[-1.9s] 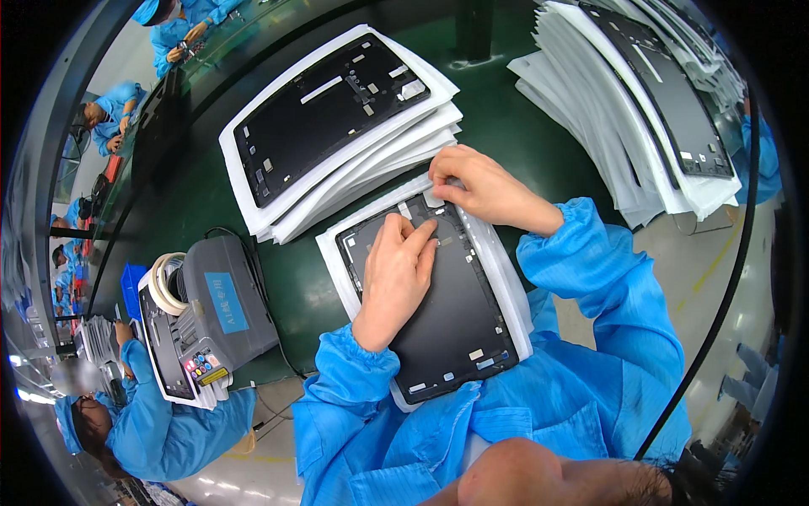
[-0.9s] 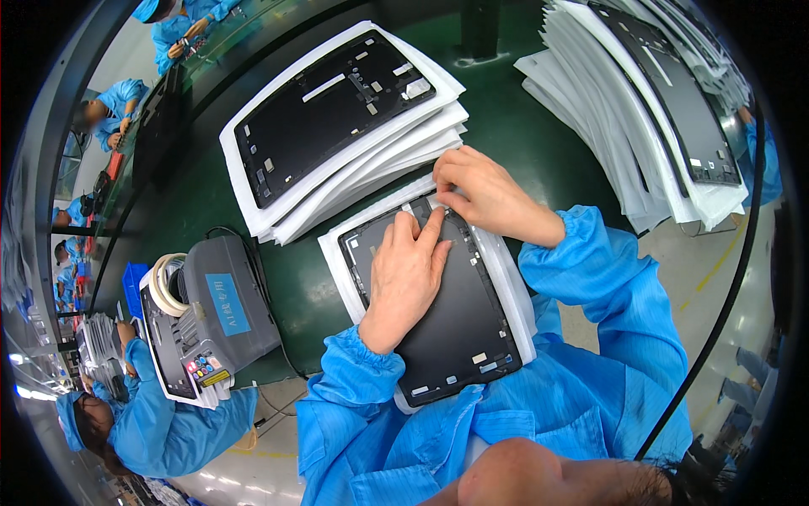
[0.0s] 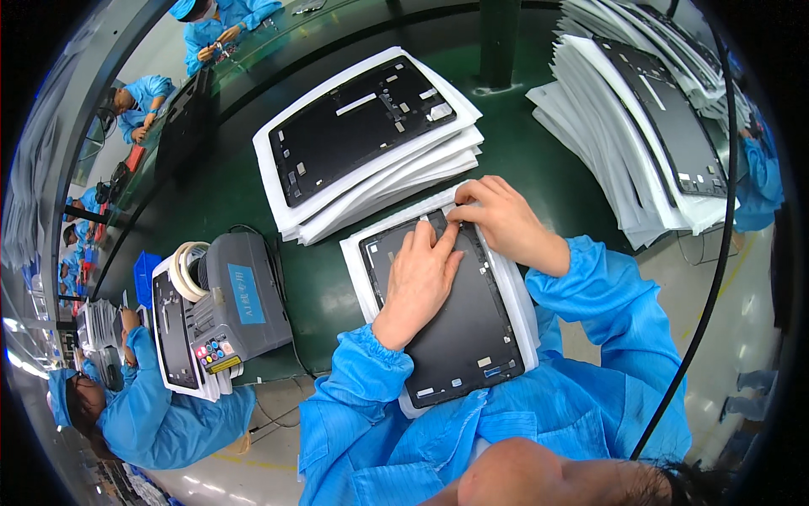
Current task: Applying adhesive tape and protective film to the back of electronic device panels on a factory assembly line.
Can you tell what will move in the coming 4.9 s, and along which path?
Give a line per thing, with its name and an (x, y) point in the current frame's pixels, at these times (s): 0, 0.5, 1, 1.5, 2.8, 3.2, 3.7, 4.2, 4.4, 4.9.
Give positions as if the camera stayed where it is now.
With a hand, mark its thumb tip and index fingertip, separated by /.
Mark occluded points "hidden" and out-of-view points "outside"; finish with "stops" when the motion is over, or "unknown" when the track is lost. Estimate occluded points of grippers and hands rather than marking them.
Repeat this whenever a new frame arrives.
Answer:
black panel on white foam sheet: (445, 310) (445, 310) (440, 303) (429, 289) (358, 116) stops
wide piece of white tape: hidden hidden hidden hidden (240, 364) (247, 362) (222, 412) (273, 382) (325, 341) (389, 205)
narrow strip of white tape: hidden hidden hidden hidden hidden hidden (247, 358) (316, 332) (382, 298) (456, 210)
left hand: (459, 256)/(454, 225) (457, 254)/(454, 225) (359, 243)/(353, 237) (319, 260)/(310, 222) (241, 368)/(274, 373) (254, 364)/(274, 365) (241, 375)/(223, 382) (317, 345)/(273, 347) (379, 313)/(327, 305) (416, 247)/(392, 193)
right hand: (469, 218)/(457, 210) (477, 226)/(454, 214) (483, 206)/(463, 193) (445, 177)/(445, 178) (477, 77)/(475, 69) (494, 72)/(491, 59) (410, 215)/(400, 179) (404, 256)/(386, 224) (403, 295)/(389, 266) (466, 207)/(472, 208)

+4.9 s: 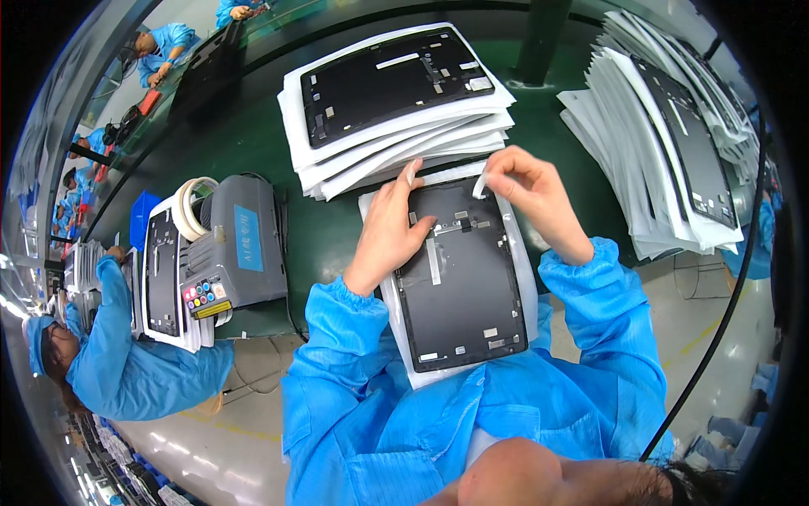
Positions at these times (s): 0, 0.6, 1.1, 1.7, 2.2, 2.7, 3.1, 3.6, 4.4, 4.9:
wide piece of white tape: (412, 171) (424, 201) (425, 202) (432, 207) hidden hidden hidden hidden (494, 208) (470, 225)
narrow strip of white tape: (479, 186) (463, 211) (463, 213) (461, 210) (462, 217) (463, 212) (463, 207) stops
left hand: (430, 218)/(417, 160) (440, 242)/(437, 189) (441, 243)/(436, 196) (445, 245)/(442, 206) (466, 247)/(457, 210) (475, 245)/(463, 204) (463, 251)/(443, 199) (458, 247)/(440, 197) (460, 236)/(459, 219) (463, 231)/(465, 218)
right hand: (490, 185)/(495, 188) (470, 204)/(474, 198) (468, 205)/(474, 200) (466, 204)/(472, 198) (467, 204)/(469, 200) (506, 206)/(495, 195) (492, 227)/(470, 207) (490, 231)/(465, 209) (488, 215)/(491, 209) (477, 227)/(479, 221)

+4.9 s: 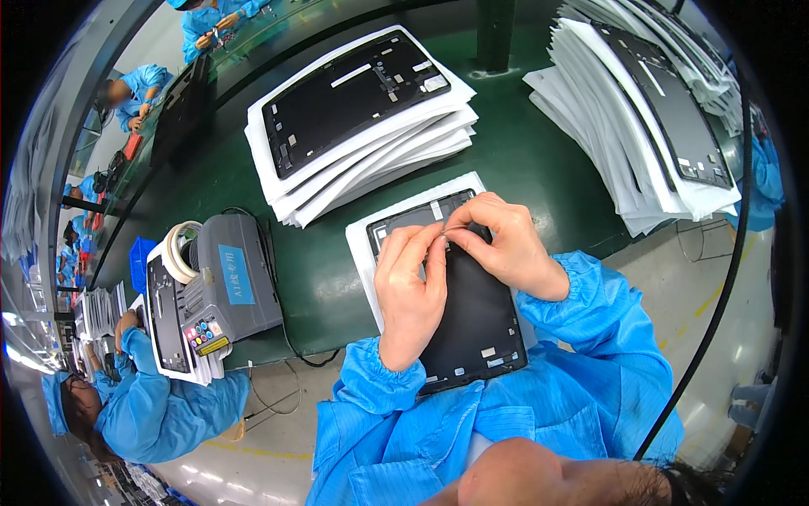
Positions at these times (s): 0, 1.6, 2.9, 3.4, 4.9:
wide piece of white tape: (445, 231) (461, 205) hidden (462, 203) hidden
left hand: (438, 239)/(438, 225) (457, 241)/(459, 225) (464, 243)/(462, 213) (447, 239)/(442, 214) (258, 158)/(223, 141)
right hand: (453, 233)/(454, 225) (466, 201)/(473, 198) (487, 209)/(462, 197) (498, 221)/(469, 213) (471, 114)/(472, 85)

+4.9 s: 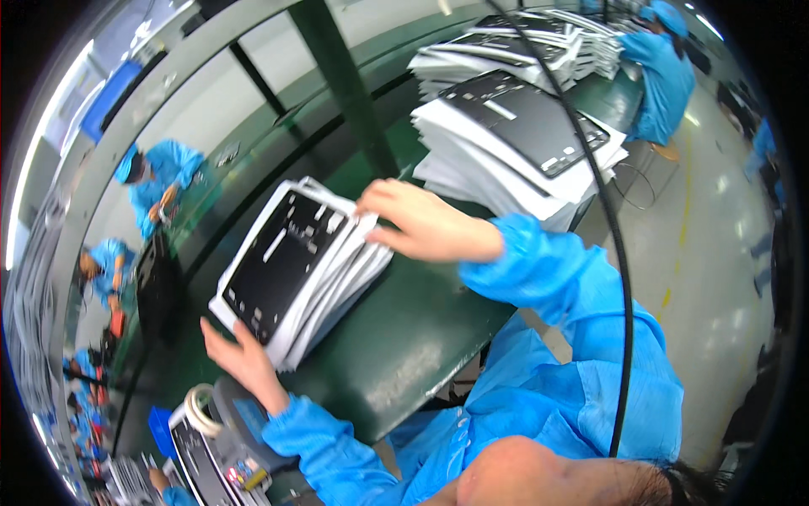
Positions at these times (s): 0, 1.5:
stack of black panels and foam sheets: (518, 145) (506, 134)
left hand: (235, 328)/(203, 320) (455, 86)/(477, 101)
right hand: (370, 239)/(362, 216) (538, 94)/(541, 116)

